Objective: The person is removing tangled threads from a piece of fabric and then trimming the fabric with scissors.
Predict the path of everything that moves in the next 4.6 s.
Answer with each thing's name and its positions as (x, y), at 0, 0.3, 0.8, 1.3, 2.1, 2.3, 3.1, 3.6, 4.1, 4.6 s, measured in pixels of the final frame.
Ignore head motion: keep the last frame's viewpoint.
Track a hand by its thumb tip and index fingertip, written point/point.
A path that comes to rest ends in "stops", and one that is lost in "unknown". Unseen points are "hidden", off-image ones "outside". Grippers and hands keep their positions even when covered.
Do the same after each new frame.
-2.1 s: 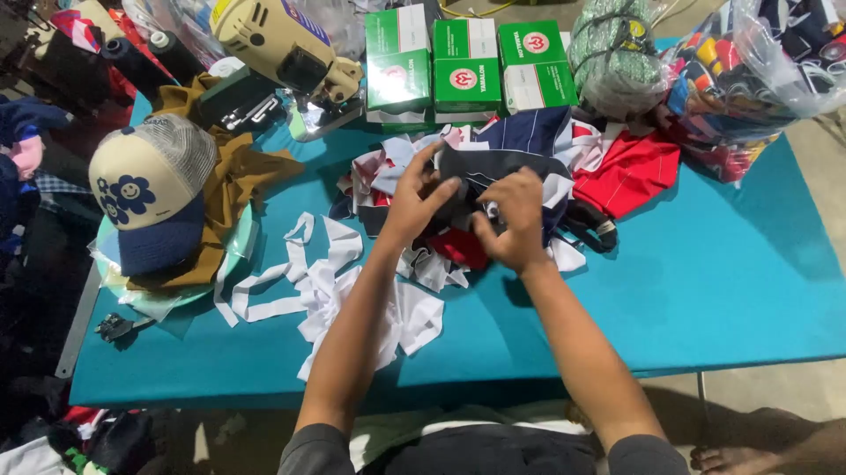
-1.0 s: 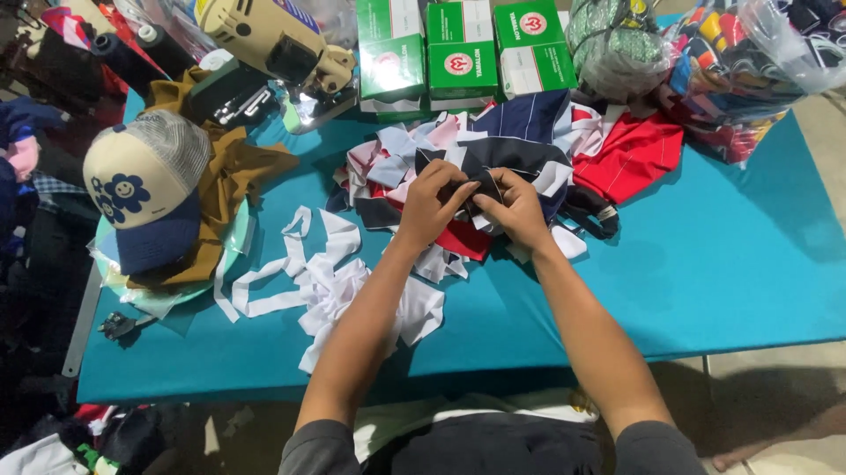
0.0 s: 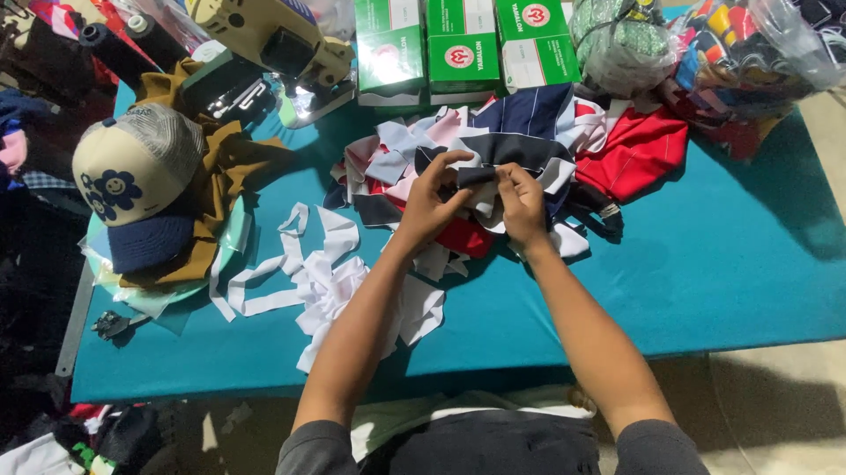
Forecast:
black fabric strip with white backing: (478, 179) (475, 175) (474, 183) (474, 183) (478, 183) (477, 186) (479, 189) (479, 184) (532, 106) (507, 115)
left hand: (475, 189)/(472, 150) (467, 178)/(467, 148) (470, 181)/(468, 150) (472, 179)/(473, 180) (473, 180)/(478, 178) (472, 178)/(476, 177) (480, 189)/(478, 172) (472, 175)/(474, 171) (492, 79)/(507, 70) (506, 102)/(509, 87)
right hand: (505, 170)/(489, 179) (480, 178)/(479, 193) (479, 185)/(478, 174) (481, 179)/(482, 172) (489, 177)/(484, 181) (481, 180)/(479, 183) (489, 178)/(486, 171) (489, 179)/(486, 174) (563, 89)/(554, 77) (521, 103)/(518, 89)

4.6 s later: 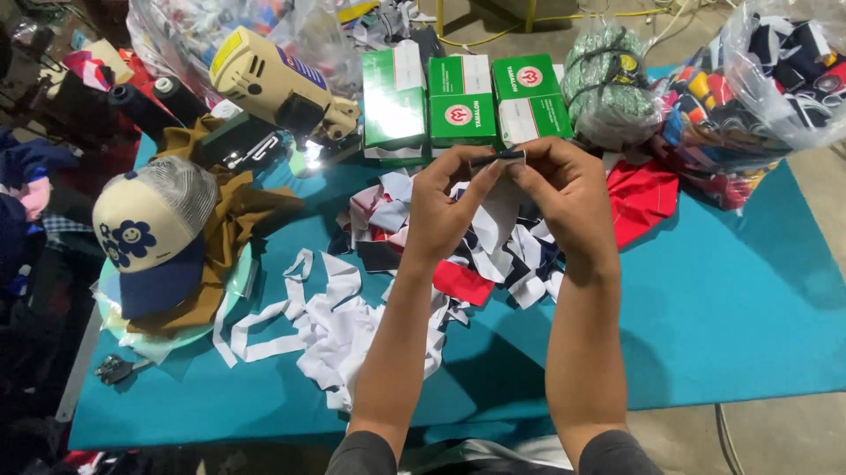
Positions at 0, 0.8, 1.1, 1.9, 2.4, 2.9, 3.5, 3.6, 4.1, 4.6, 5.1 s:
left hand: (497, 169)/(499, 153) (488, 179)/(490, 158) (480, 179)/(490, 158) (483, 184)/(484, 148) (492, 178)/(496, 162) (493, 178)/(499, 162) (492, 178)/(497, 162) (492, 180)/(497, 161) (486, 178)/(490, 155) (481, 180)/(505, 173) (500, 179)/(502, 159)
right hand: (511, 168)/(507, 155) (519, 170)/(518, 161) (518, 173)/(517, 161) (514, 187)/(515, 163) (520, 173)/(512, 162) stops

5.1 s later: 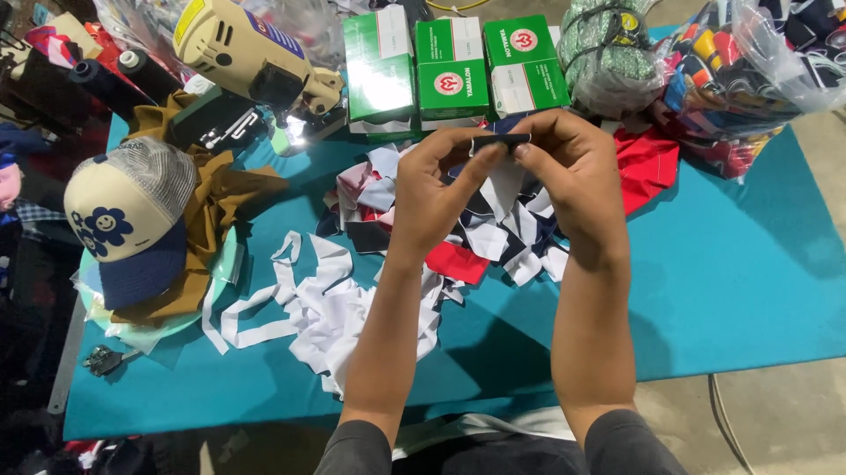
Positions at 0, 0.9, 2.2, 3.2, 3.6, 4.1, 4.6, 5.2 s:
black fabric strip with white backing: (501, 161) (595, 142) (498, 176) (439, 155) (473, 168) (497, 175) (497, 175) (513, 180)
left hand: (493, 152)/(495, 130) (502, 212)/(498, 203) (492, 156)/(500, 152) (302, 121)/(299, 110) (472, 152)/(475, 141) (492, 157)/(495, 145) (489, 155)/(496, 141) (498, 173)/(507, 150)
right hand: (515, 147)/(511, 133) (712, 98)/(716, 100) (505, 167)/(499, 146) (558, 180)/(555, 154) (532, 151)/(520, 111) (516, 151)/(511, 141) (513, 157)/(507, 143) (529, 158)/(526, 142)

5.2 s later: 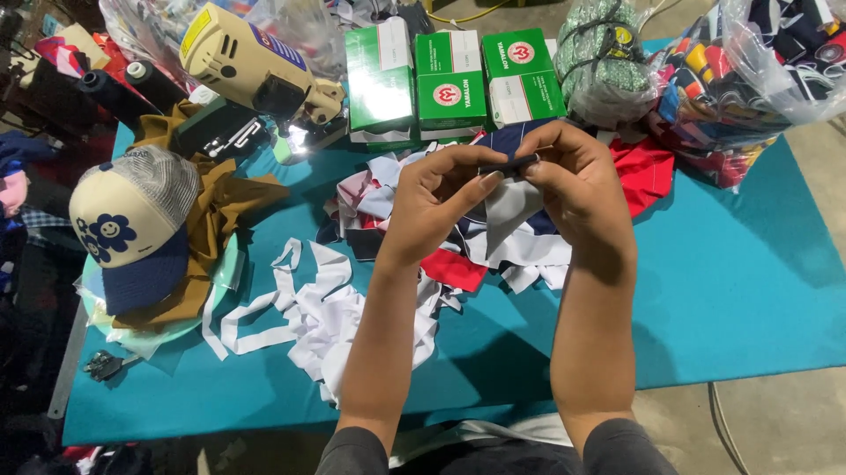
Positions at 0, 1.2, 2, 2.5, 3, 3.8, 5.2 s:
black fabric strip with white backing: (508, 187) (499, 181) (490, 174) (502, 184) (499, 188) (497, 175) (501, 190)
left hand: (492, 181)/(501, 159) (494, 174)/(496, 152) (477, 157)/(482, 138) (482, 180)/(491, 158) (474, 183)/(494, 167) (486, 162)/(493, 145) (479, 181)/(497, 166)
right hand: (524, 166)/(520, 151) (518, 159)/(526, 131) (513, 155)/(506, 140) (521, 166)/(518, 151) (532, 161)/(515, 162) (516, 148)/(530, 111) (544, 156)/(518, 154)

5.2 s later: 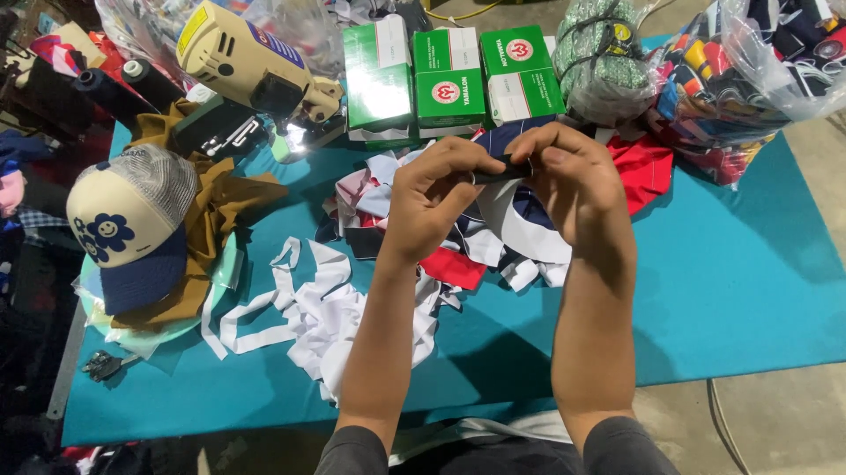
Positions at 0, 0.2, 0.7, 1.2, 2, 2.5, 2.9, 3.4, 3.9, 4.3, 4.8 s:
black fabric strip with white backing: (501, 187) (501, 190) (506, 179) (533, 157) (547, 173) (499, 183) stops
left hand: (479, 178)/(497, 163) (476, 180)/(499, 168) (495, 174)/(500, 153) (536, 214)/(535, 162) (511, 196)/(495, 128) (488, 163)/(493, 148) (495, 171)/(499, 147) (485, 158)/(489, 144) (485, 161)/(492, 139) (489, 169)/(497, 142) (486, 170)/(494, 147)
right hand: (545, 153)/(518, 151) (516, 166)/(518, 142) (516, 157)/(529, 131) (557, 139)/(555, 126) (585, 143)/(580, 126) (508, 172)/(506, 149) (514, 168)/(509, 148) (525, 157)/(557, 78) (516, 159)/(509, 145) (515, 168)/(511, 150) (519, 161)/(514, 144)

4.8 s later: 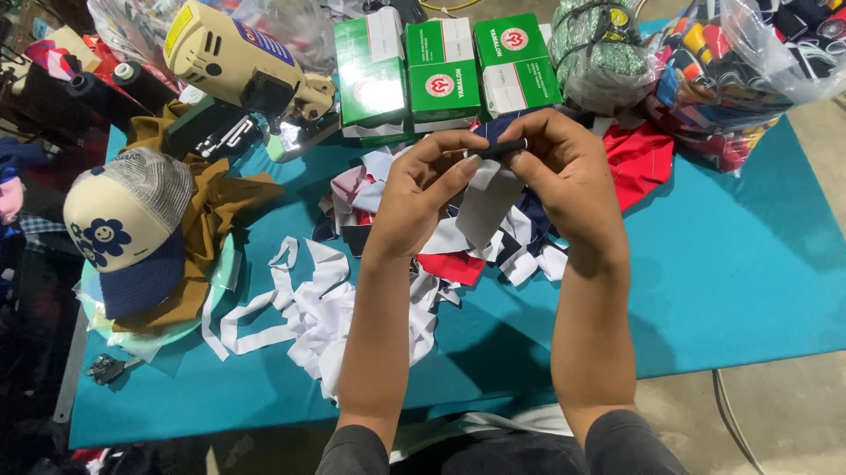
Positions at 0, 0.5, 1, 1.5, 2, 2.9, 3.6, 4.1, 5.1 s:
black fabric strip with white backing: (492, 175) (481, 187) (485, 185) (487, 175) (498, 178) (490, 158) (485, 168) stops
left hand: (475, 166)/(483, 141) (477, 165)/(481, 157) (481, 173)/(477, 134) (476, 161)/(481, 140) (488, 164)/(500, 140) (490, 156)/(480, 97) (459, 154)/(473, 130) (449, 152)/(475, 126) (461, 159)/(470, 136)
right hand: (510, 155)/(504, 137) (514, 160)/(494, 144) (497, 166)/(492, 150) (498, 159)/(493, 143) (536, 122)/(498, 102) (500, 136)/(490, 131) (502, 150)/(493, 134) (499, 156)/(503, 133) (517, 141)/(501, 126)

